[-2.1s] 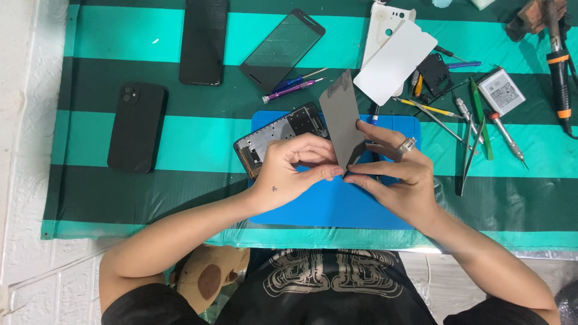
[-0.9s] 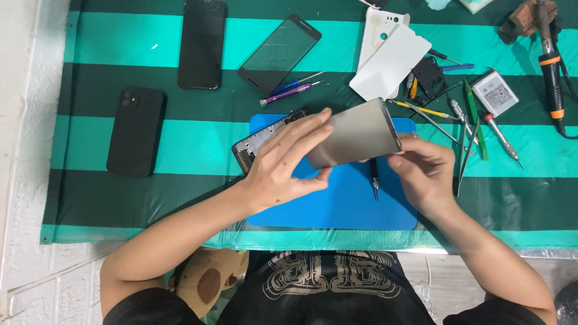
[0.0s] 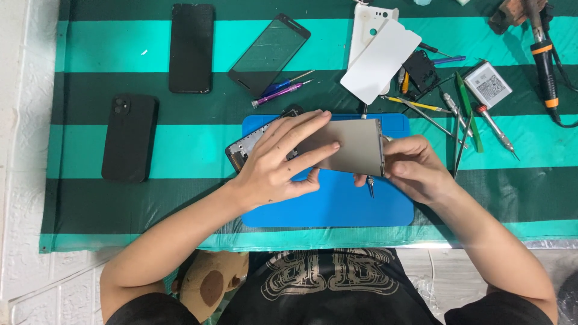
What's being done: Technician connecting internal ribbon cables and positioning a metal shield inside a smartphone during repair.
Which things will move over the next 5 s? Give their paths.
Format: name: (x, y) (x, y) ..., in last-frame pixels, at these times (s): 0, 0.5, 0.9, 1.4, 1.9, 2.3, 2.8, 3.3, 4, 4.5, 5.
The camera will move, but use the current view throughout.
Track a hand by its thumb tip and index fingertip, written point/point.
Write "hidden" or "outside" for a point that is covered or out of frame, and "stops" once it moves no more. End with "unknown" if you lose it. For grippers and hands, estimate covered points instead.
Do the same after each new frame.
thin gray metal shield sheet: (341, 146) (342, 147) (348, 143) (319, 143) (317, 149) (316, 152) (327, 149) (294, 120) (285, 117) (285, 113) (278, 125)
left hand: (313, 158)/(339, 148) (313, 152)/(336, 149) (312, 150)/(340, 155) (320, 181)/(323, 151) (324, 188)/(334, 116) (322, 189)/(336, 156) (327, 193)/(332, 176) (311, 150)/(314, 145) (312, 153)/(308, 129) (313, 145)/(317, 149) (322, 158)/(320, 150)
right hand: (389, 173)/(376, 164) (380, 169)/(373, 165) (372, 155)/(377, 155) (356, 176)/(355, 180) (357, 175)/(358, 176) (359, 179)/(357, 183) (373, 184)/(362, 191) (381, 133)/(395, 128) (360, 153)/(371, 138) (429, 107)/(442, 112) (509, 90)/(511, 90)

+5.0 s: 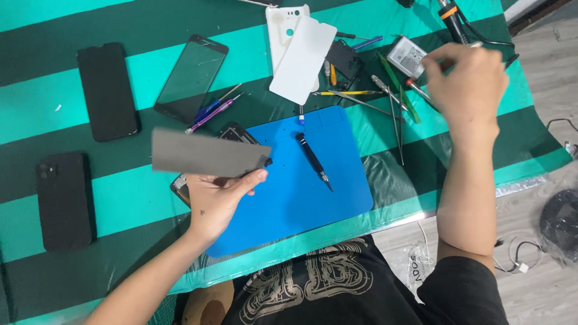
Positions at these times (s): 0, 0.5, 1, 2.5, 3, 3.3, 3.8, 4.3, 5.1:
thin gray metal shield sheet: (208, 153) (214, 146) (224, 148) (255, 165) (224, 141) (225, 141) (232, 147) (234, 153) (235, 155)
slim metal scalpel tool: (366, 105) (366, 105) (366, 105) (359, 104) (349, 126) (312, 153) (306, 162) stops
left hand: (262, 174)/(259, 166) (256, 165)/(252, 144) (261, 172)/(259, 151) (263, 178)/(254, 196) (213, 145)/(220, 142) (207, 156)/(225, 153) (251, 176)/(254, 176) (256, 175)/(260, 177) (252, 175)/(263, 179)
right hand: (427, 60)/(429, 60) (447, 52)/(450, 55) (390, 74)/(394, 75) (361, 107)/(366, 100) (325, 131)/(313, 129) (298, 154)/(293, 153) (302, 162)/(294, 165) (310, 159)/(290, 166) (305, 162)/(282, 168)

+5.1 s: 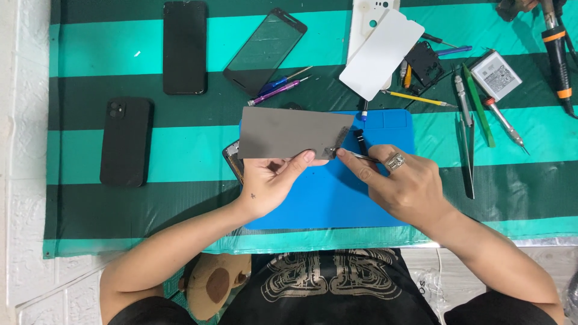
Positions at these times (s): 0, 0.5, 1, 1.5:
right hand: (368, 156)/(343, 157) (373, 156)/(344, 152) (373, 159)/(341, 157) (381, 159)/(347, 151)

